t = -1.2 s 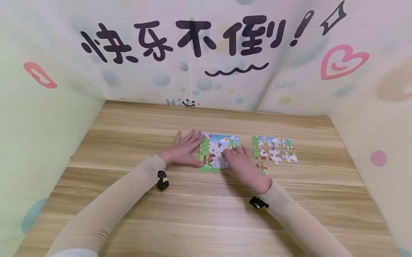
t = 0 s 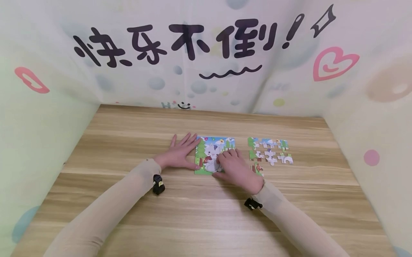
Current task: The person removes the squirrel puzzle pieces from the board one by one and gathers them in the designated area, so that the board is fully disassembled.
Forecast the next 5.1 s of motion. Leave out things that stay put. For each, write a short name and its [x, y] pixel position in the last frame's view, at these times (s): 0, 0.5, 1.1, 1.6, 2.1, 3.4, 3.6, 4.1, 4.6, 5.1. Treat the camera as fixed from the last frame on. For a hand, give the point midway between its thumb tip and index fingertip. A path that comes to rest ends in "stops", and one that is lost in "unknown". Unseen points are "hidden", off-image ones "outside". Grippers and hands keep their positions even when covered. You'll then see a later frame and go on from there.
white squirrel-body puzzle piece: [214, 166] [215, 170] [221, 173] [246, 176] [267, 175] [274, 172] stops
right hand: [216, 170] [218, 173] [226, 174] [248, 176] [269, 176] [277, 174] [277, 174] [269, 167] [234, 165] [226, 167]

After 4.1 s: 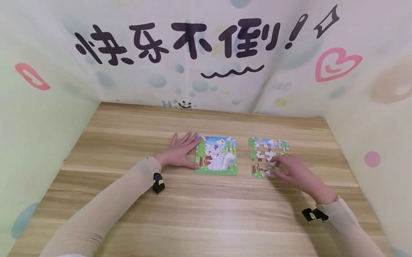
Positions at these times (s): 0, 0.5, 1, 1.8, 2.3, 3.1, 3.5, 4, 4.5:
green and white corner puzzle piece: [231, 167] [231, 167] [229, 166] [229, 164] [229, 164] [234, 167] [247, 169] [275, 167] [292, 174]
right hand: [269, 167] [235, 165] [226, 167] [226, 167] [226, 167] [233, 166] [245, 169] [274, 168] [292, 176]

